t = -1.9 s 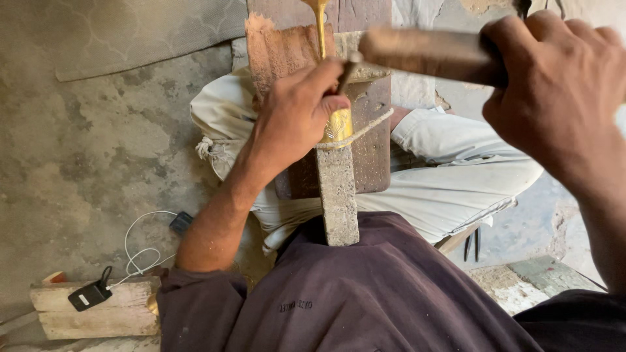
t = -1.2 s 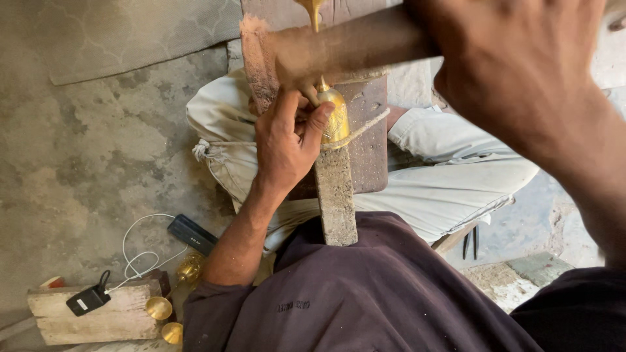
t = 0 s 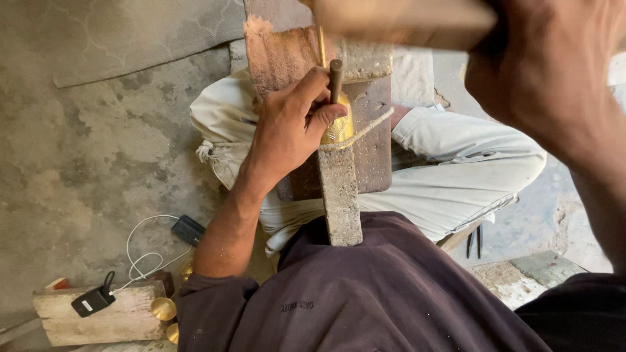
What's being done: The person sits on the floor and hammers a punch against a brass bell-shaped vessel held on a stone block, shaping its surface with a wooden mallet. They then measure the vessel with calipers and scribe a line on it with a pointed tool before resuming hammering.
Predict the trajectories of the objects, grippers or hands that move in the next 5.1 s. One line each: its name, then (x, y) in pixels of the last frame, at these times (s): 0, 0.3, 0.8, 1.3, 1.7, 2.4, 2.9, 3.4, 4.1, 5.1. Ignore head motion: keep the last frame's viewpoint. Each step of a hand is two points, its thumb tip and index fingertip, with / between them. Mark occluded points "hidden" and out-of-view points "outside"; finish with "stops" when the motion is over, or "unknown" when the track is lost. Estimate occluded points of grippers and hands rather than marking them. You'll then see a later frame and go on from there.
wooden mallet stick: (450, 22) (452, 13) (466, 57) (514, 33) (451, 49) (497, 28) (440, 34) (475, 25) (464, 19) (419, 20)
pointed metal punch: (335, 84) (326, 85) (320, 75) (345, 77) (344, 86) (337, 77) (333, 80) (328, 77) (324, 75) (321, 78)
left hand: (349, 109)/(329, 90) (346, 106)/(326, 94) (339, 94)/(322, 85) (354, 104)/(341, 77) (356, 106)/(341, 79) (351, 103)/(333, 82) (350, 102)/(326, 87) (346, 101)/(326, 84) (343, 99)/(317, 87) (339, 101)/(319, 90)
right hand: (492, 37)/(481, 17) (501, 39)/(491, 8) (517, 63)/(514, 42) (504, 76)/(516, 9) (506, 64)/(507, 23) (499, 57)/(494, 21) (505, 57)/(484, 26) (489, 52)/(474, 19) (481, 46)/(483, 31) (486, 43)/(471, 21)

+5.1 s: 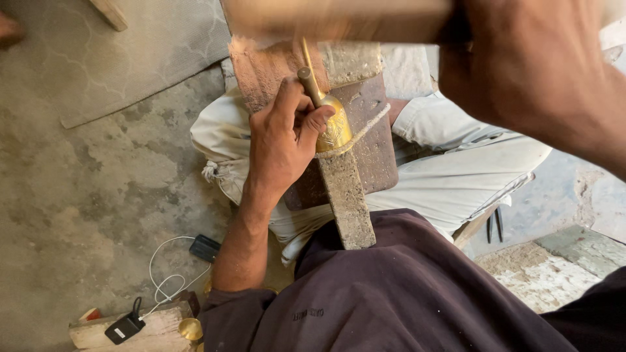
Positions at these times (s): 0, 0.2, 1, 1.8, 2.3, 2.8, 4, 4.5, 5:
wooden mallet stick: (401, 18) (400, 29) (412, 19) (430, 22) (519, 18) hidden (411, 28) (406, 29) (394, 43)
pointed metal punch: (311, 88) (313, 92) (307, 92) (286, 86) (319, 89) (317, 89) (312, 90) (314, 86) (322, 93)
left hand: (333, 108)/(312, 100) (334, 109)/(312, 100) (330, 110)/(310, 104) (316, 98)/(302, 85) (340, 105)/(330, 83) (336, 105)/(328, 90) (331, 105)/(326, 85) (332, 108)/(331, 80) (334, 111)/(338, 86)
right hand: (474, 31)/(455, 11) (464, 29)/(467, 22) (460, 33)/(449, 22) (485, 40)/(496, 30) (482, 31)/(506, 52) unknown

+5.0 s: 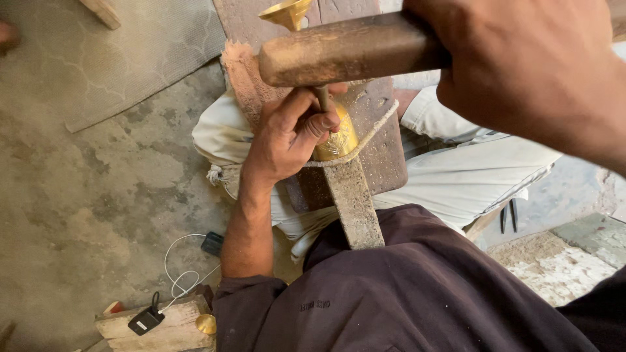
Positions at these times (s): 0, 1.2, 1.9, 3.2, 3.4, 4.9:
wooden mallet stick: (401, 45) (560, 82) (530, 55) (533, 60) (521, 58) (461, 44)
pointed metal punch: (324, 101) (361, 85) (372, 90) (363, 96) (366, 101) (292, 108)
left hand: (337, 120)/(341, 91) (372, 111)/(359, 74) (372, 110)/(364, 85) (365, 114)/(361, 86) (368, 117)/(364, 87) (321, 120)/(300, 109)
right hand: (446, 48)/(436, 28) (506, 136)/(535, 101) (528, 77)/(538, 13) (516, 83)/(533, 20) (532, 81)/(531, 28) (541, 47)/(513, 19)

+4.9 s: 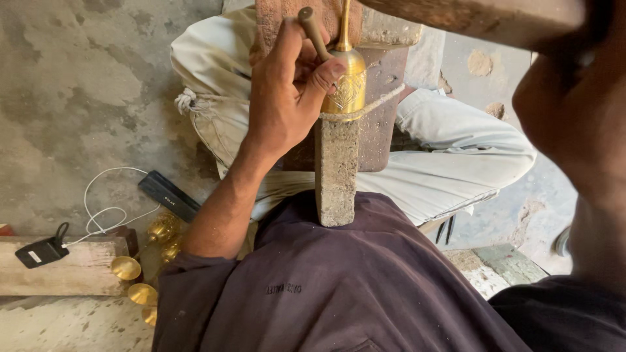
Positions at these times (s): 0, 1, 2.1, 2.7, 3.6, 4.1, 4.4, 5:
wooden mallet stick: (518, 20) hidden (416, 13) (451, 160) (398, 190) stops
pointed metal punch: (317, 38) (311, 54) (333, 72) (288, 78) (307, 74) (305, 60) (300, 64) (301, 72)
brass bell-shaped goblet: (346, 72) (346, 72) (346, 72) (346, 72) (336, 74) (330, 69) (328, 70) (334, 72)
black metal calipers: (445, 229) (445, 229) (445, 229) (445, 229) (445, 229) (445, 229) (453, 223) (474, 235)
left hand: (343, 62)/(323, 45) (336, 72)/(322, 61) (352, 82)/(338, 74) (292, 81)/(295, 71) (329, 86)/(312, 45) (327, 87)/(333, 57) (326, 86)/(330, 61) (324, 100)/(331, 57)
right hand: (569, 57)/(565, 15) (478, 7)/(467, 22) (506, 12)/outside (427, 170)/(454, 165) (355, 103)/(376, 55) (492, 199)/(502, 203) (456, 216)/(483, 214) (481, 214)/(471, 221)

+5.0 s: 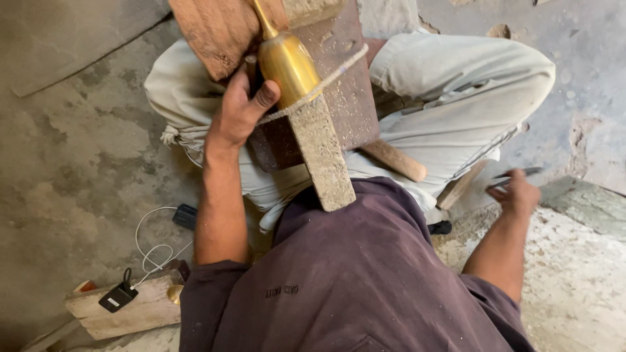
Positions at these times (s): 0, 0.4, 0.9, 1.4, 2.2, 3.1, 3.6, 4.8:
pointed metal punch: (250, 70) (253, 85) (257, 87) (257, 86) (264, 87) (261, 85) (263, 83) (273, 75)
brass bell-shaped goblet: (284, 59) (278, 53) (276, 44) (276, 45) (277, 53) (279, 53) (282, 57) (289, 61)
black metal calipers: (515, 178) (552, 78) (381, 70) (357, 103) (336, 111) (374, 88) (372, 84) (319, 114)
left hand: (272, 89)/(281, 45) (292, 95)/(271, 61) (302, 94)/(269, 64) (301, 97)/(265, 61) (303, 102)/(264, 63) (309, 98)/(265, 59) (314, 101)/(268, 64) (316, 102)/(269, 58)
right hand: (514, 153)/(505, 164) (533, 91)/(552, 61) (332, 80)/(357, 37) (300, 98)/(337, 52) (283, 94)/(321, 58) (328, 99)/(357, 63) (326, 98)/(358, 62) (283, 92)/(324, 74)

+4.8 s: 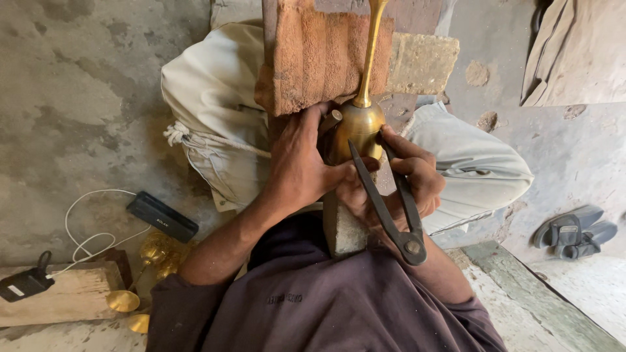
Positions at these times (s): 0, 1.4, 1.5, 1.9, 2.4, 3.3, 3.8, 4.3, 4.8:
pointed metal punch: (330, 122) (435, 217) (442, 184) (425, 160) (418, 149) (416, 159) (412, 168) (442, 159) (424, 143)
black metal calipers: (391, 200) (457, 197) hidden hidden hidden hidden hidden hidden hidden
left hand: (368, 166)/(329, 102) (368, 222)/(351, 205) (345, 198)/(327, 173) (309, 166)/(320, 151) (311, 169)/(319, 156) (312, 169)/(319, 158) (315, 174)/(319, 155) (349, 151)/(322, 108) (354, 176)/(320, 116)
right hand: (356, 161)/(404, 161) (410, 210)/(393, 183) (412, 178)/(407, 157) (400, 147)/(404, 135) (400, 143)/(398, 138) (401, 156)/(393, 149) (397, 165)/(390, 159) (428, 156)/(430, 145) (407, 141)/(410, 129)

